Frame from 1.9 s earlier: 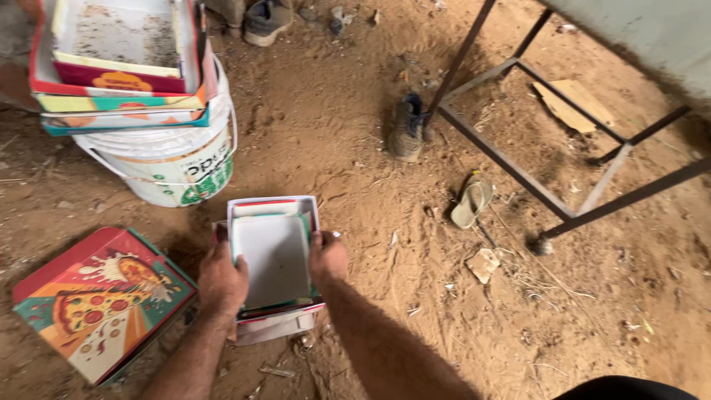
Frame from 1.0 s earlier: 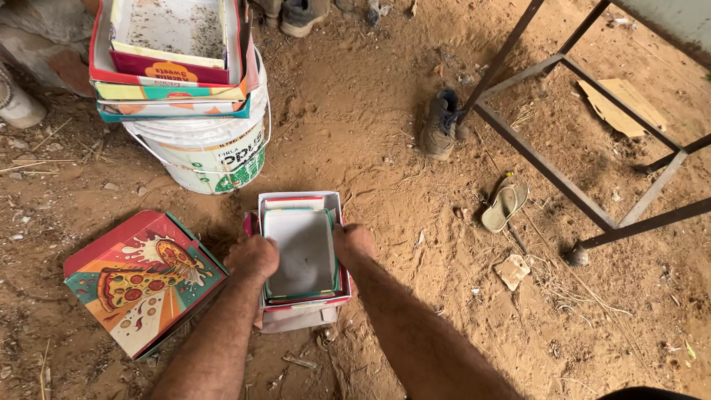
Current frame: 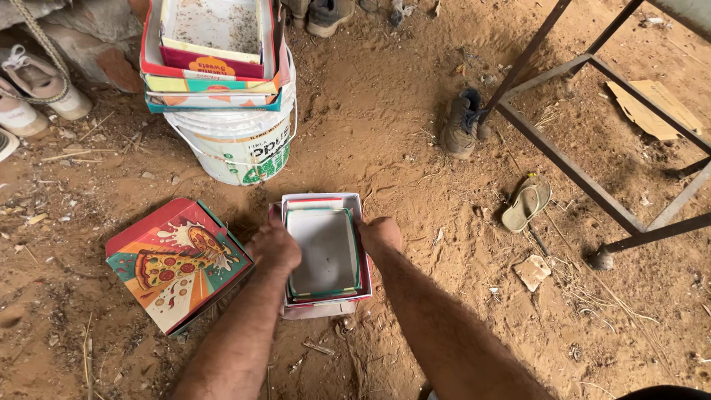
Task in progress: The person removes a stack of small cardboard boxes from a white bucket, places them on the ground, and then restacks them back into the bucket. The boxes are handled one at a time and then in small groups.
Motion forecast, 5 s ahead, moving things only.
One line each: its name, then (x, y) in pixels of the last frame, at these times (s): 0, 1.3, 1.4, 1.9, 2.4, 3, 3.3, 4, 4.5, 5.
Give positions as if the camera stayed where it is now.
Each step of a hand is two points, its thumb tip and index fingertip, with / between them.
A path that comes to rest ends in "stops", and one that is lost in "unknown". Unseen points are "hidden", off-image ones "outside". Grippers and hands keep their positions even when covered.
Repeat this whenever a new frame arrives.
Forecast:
nested stack of red, white and green boxes: (324, 249) (321, 256) (321, 254) (324, 266) (325, 263) (326, 261) (326, 258) (306, 258) (319, 248) (344, 233)
flat brown cardboard box: (318, 298) (315, 295) (313, 294) (294, 293) (294, 291) (300, 296) (308, 297) (301, 313) (299, 303) (288, 265)
left hand: (289, 246)/(269, 217) (288, 203)/(286, 205) (291, 201)/(287, 205) (289, 214)/(284, 206) (292, 212)/(286, 214) (294, 215)/(282, 209) (290, 235)/(288, 236) (278, 237)/(262, 244) (266, 240)/(269, 242) (264, 271)/(248, 249)
right hand: (354, 220)/(364, 240) (348, 238)/(363, 219) (350, 238)/(362, 217) (350, 235)/(365, 225) (366, 230)/(365, 232) (357, 243)/(364, 227) (359, 247)/(361, 241) (330, 245)/(348, 243) (352, 232)/(356, 229) (373, 221)/(376, 221)

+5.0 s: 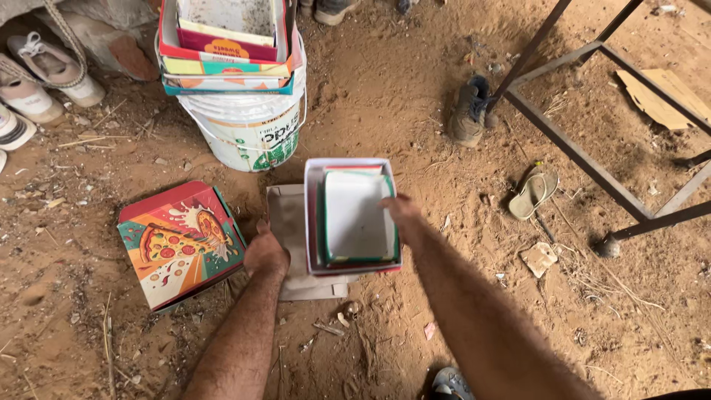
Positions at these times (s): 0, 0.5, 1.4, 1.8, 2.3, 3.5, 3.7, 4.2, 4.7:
nested stack of red, white and green boxes: (353, 217) (335, 229) (240, 228) (176, 236) (176, 235) (82, 145) outside outside outside
flat brown cardboard box: (298, 247) (324, 291) (257, 287) (207, 291) (202, 293) (141, 232) (77, 174) (159, 3) outside
left hand: (275, 252)/(259, 231) (273, 226)/(282, 233) (197, 226)/(210, 233) (136, 244)/(124, 256) (111, 260)/(128, 277) outside/(37, 184) outside outside outside
right hand: (382, 205)/(384, 205) (360, 215)/(360, 215) (281, 214)/(286, 208) (217, 232)/(220, 214) (210, 233)/(228, 230) (167, 148)/(176, 135) (115, 65)/(139, 47) outside outside

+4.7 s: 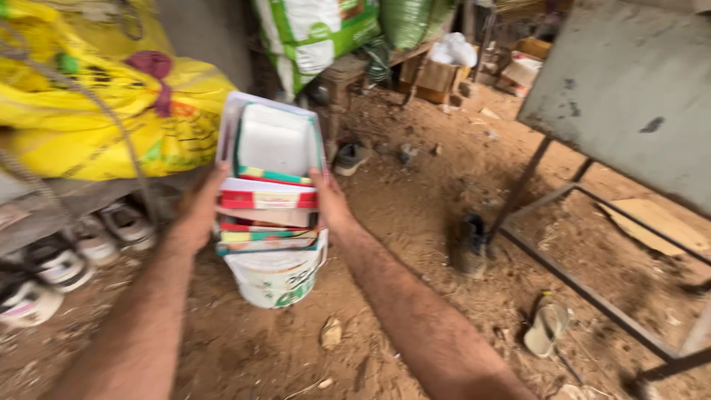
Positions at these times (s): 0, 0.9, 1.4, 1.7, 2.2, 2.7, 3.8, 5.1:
nested stack of red, white and green boxes: (271, 152) (265, 160) (271, 163) (273, 163) (277, 163) (288, 164) (281, 181) (272, 196)
flat brown cardboard box: (269, 216) (270, 215) (271, 211) (269, 213) (272, 215) (276, 215) (268, 232) (259, 236)
maroon sweets box with dirty white inside: (264, 226) (264, 226) (264, 226) (264, 226) (264, 226) (272, 229) (159, 148) (245, 146)
left hand: (222, 168)/(228, 164) (244, 217)/(201, 180) (253, 250)/(217, 214) (213, 191)/(197, 176) (241, 208)/(224, 185) (247, 221)/(223, 191) (177, 180)/(162, 181) (212, 183)/(183, 181)
right hand: (316, 172)/(312, 170) (300, 193)/(322, 190) (309, 192)/(307, 194) (322, 183)/(312, 182) (325, 186)/(317, 187) (330, 176)/(320, 188) (325, 182)/(324, 197) (322, 190)/(300, 196)

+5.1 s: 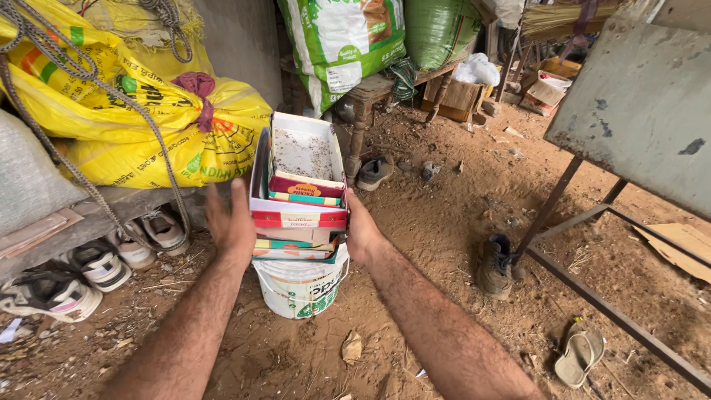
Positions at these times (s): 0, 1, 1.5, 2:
nested stack of red, white and green boxes: (298, 196) (274, 181) stops
flat brown cardboard box: (294, 234) (259, 211) stops
white bucket with green print: (299, 287) (292, 282) (291, 277) (289, 271)
left hand: (243, 181)/(214, 179) (234, 238)/(229, 242) (257, 241)/(226, 242) (278, 255)/(232, 238)
right hand: (349, 190)/(325, 196) (329, 219)/(318, 232) (320, 237)/(321, 238) (310, 248)/(312, 238)

